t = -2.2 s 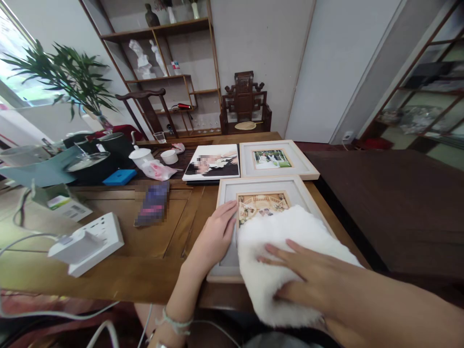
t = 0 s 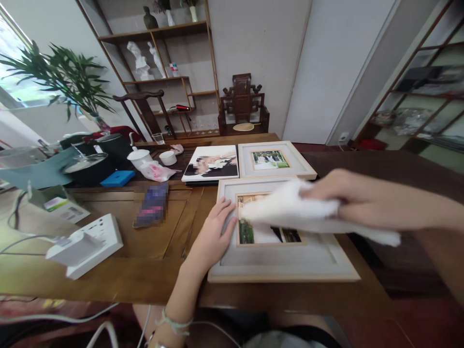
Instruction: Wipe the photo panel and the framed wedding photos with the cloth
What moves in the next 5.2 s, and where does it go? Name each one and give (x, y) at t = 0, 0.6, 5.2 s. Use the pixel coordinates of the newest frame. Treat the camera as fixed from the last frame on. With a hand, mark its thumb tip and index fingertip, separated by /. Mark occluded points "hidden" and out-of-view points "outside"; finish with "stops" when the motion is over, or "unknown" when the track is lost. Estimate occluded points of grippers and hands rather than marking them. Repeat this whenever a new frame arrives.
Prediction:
white fluffy cloth: (304, 208) (271, 191) (361, 260)
left hand: (236, 218)/(237, 206) (224, 213)/(221, 198) unknown
right hand: (328, 196)/(317, 210) (291, 208)/(267, 214) unknown

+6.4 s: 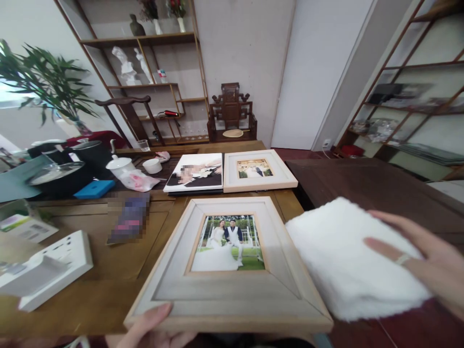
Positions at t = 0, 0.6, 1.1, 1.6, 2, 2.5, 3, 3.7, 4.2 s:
white fluffy cloth: (352, 259) (283, 230) (283, 228) (318, 201) (306, 177) (274, 202) (272, 205) (269, 196) (292, 264)
right hand: (368, 240)/(367, 215) (296, 213)/(305, 192) (272, 270)/(272, 269) (313, 200)/(327, 183) (311, 202)/(301, 195) (292, 225)/(266, 212) (291, 225)/(268, 216) (275, 215)/(245, 204) (296, 288)/(259, 277)

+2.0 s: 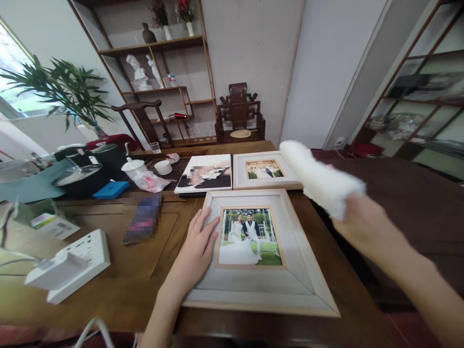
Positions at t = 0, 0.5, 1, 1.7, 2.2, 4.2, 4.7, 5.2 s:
white fluffy cloth: (320, 178) (285, 204) (284, 207) (280, 198) (306, 270) (289, 270) (284, 193) (303, 285)
right hand: (329, 206)/(318, 198) (308, 230)/(280, 215) (307, 229)/(282, 219) (288, 218)/(257, 206) (316, 299)/(275, 284) (294, 288)/(251, 283) (288, 214)/(260, 209) (293, 306)/(264, 310)

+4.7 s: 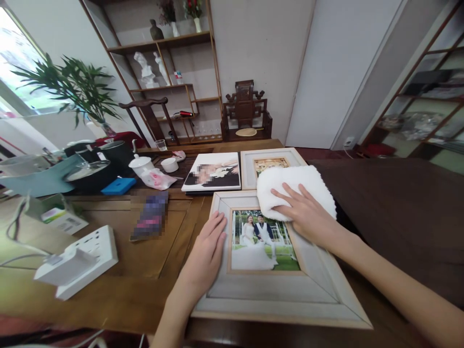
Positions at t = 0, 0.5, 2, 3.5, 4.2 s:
white fluffy cloth: (294, 193) (313, 285) (290, 199) (327, 322) (296, 208)
right hand: (302, 215)/(272, 208) (314, 317)/(282, 319) (298, 224)/(264, 211) outside (311, 238)/(268, 223)

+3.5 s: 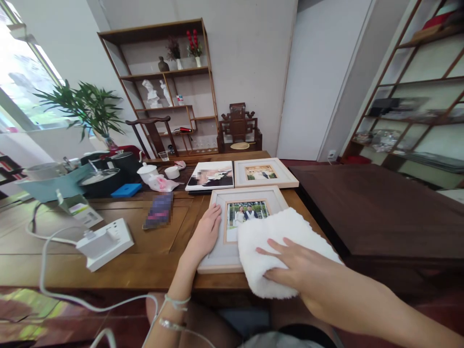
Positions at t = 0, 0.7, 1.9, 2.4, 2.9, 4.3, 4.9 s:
white fluffy cloth: (284, 251) (273, 195) (273, 189) (287, 246) (272, 187) (274, 205) (270, 201)
framed wedding photo with green garden: (249, 221) (251, 220) (257, 221) stops
left hand: (221, 216)/(225, 209) (223, 216)/(227, 209) (228, 217)/(232, 207) stops
right hand: (308, 283)/(262, 277) (283, 214)/(253, 208) (282, 204)/(258, 201) (313, 275)/(270, 266) (275, 203)/(254, 196) (285, 223)/(256, 222) (277, 219)/(250, 211)

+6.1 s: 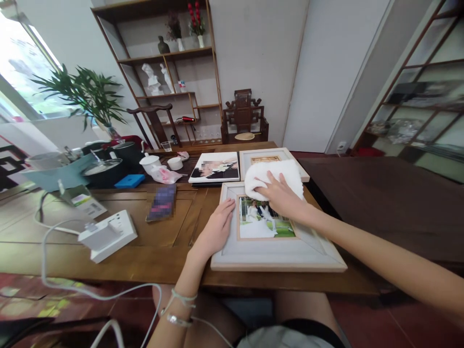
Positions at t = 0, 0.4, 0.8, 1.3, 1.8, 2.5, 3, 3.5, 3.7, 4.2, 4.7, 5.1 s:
white fluffy cloth: (273, 181) (260, 223) (307, 228) (270, 157) (268, 185) (315, 244) (286, 182) (305, 254) (294, 216) (284, 195) (289, 226) (279, 180)
right hand: (279, 200)/(252, 192) (265, 250)/(235, 242) (308, 261)/(282, 257) (276, 180)/(250, 175) (279, 198)/(253, 201) (331, 277)/(286, 268) (289, 198)/(266, 189) (333, 288)/(278, 270) (307, 241)/(272, 228) (293, 212)/(265, 208) (302, 256)/(264, 242) (281, 198)/(257, 190)

